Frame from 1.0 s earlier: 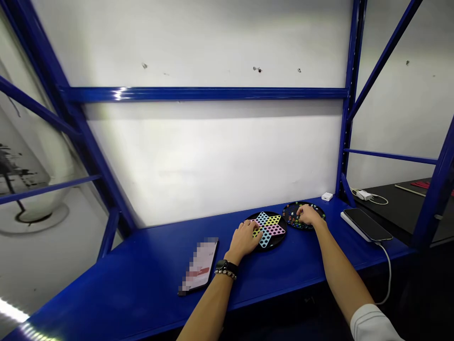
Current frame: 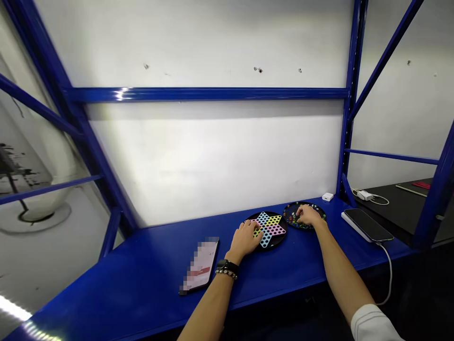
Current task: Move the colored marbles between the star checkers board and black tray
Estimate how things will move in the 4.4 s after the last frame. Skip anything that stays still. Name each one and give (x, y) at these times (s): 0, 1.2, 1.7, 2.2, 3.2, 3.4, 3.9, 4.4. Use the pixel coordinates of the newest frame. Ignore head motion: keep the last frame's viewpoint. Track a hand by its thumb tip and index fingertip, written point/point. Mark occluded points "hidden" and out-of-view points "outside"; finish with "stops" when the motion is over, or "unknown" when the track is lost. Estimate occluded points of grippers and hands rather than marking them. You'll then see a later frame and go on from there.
handful of yellow-green marbles: (299, 214) (303, 206) (303, 207) (303, 207) (302, 204) hidden hidden hidden
right hand: (299, 222)/(297, 216) (300, 200)/(297, 202) (298, 219)/(298, 216) (300, 199)/(299, 203) (297, 201)/(301, 208) (292, 219)/(295, 221) (292, 205)/(296, 211) (308, 197)/(305, 200)

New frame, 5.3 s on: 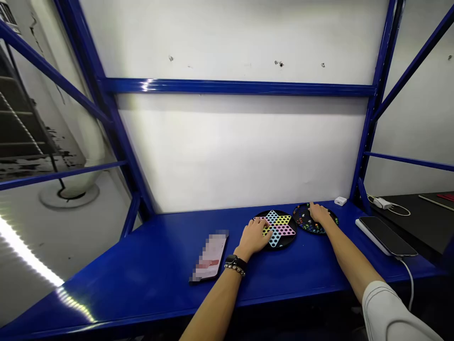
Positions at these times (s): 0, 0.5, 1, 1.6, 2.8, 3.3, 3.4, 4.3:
handful of yellow-green marbles: hidden (332, 200) hidden hidden hidden hidden hidden (288, 218)
right hand: (309, 210)/(309, 209) (328, 193)/(328, 197) unknown

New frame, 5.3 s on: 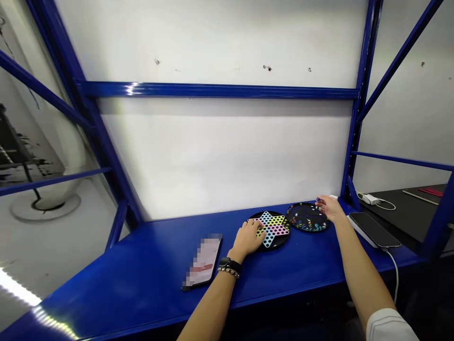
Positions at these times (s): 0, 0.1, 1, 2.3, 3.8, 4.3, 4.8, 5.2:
right hand: (315, 197)/(318, 199) (316, 196)/(318, 198) (308, 197)/(311, 202) (295, 206)/(303, 214) (293, 220)/(295, 223) (315, 199)/(313, 202) unknown

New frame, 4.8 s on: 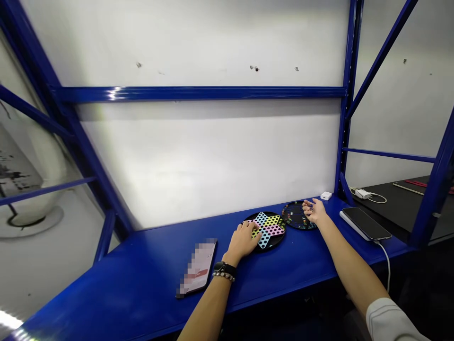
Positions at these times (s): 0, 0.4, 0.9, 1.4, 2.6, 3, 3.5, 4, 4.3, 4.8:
handful of blue marbles: (316, 204) (320, 205) hidden hidden hidden hidden hidden hidden (281, 209) (268, 227)

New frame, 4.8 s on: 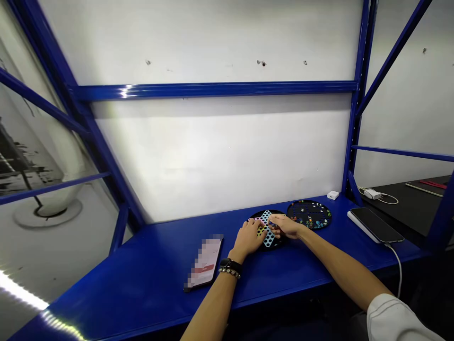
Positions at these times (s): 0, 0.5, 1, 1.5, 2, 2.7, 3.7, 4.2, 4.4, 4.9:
handful of blue marbles: (273, 225) hidden hidden hidden (279, 241) stops
right hand: (266, 218)/(271, 223) (269, 230)/(271, 233) (268, 236)/(269, 235) (269, 239)/(267, 238) (280, 216)/(281, 220) (279, 225)/(282, 227) (292, 219)/(289, 220) (293, 218)/(292, 219) (290, 209)/(289, 211) (278, 211)/(278, 210)

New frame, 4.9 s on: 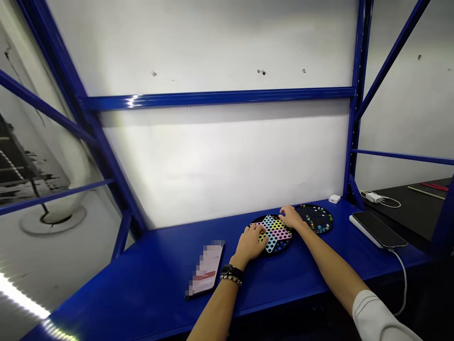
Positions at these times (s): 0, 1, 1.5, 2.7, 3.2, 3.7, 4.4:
right hand: (280, 216)/(280, 215) (312, 230)/(313, 226) unknown

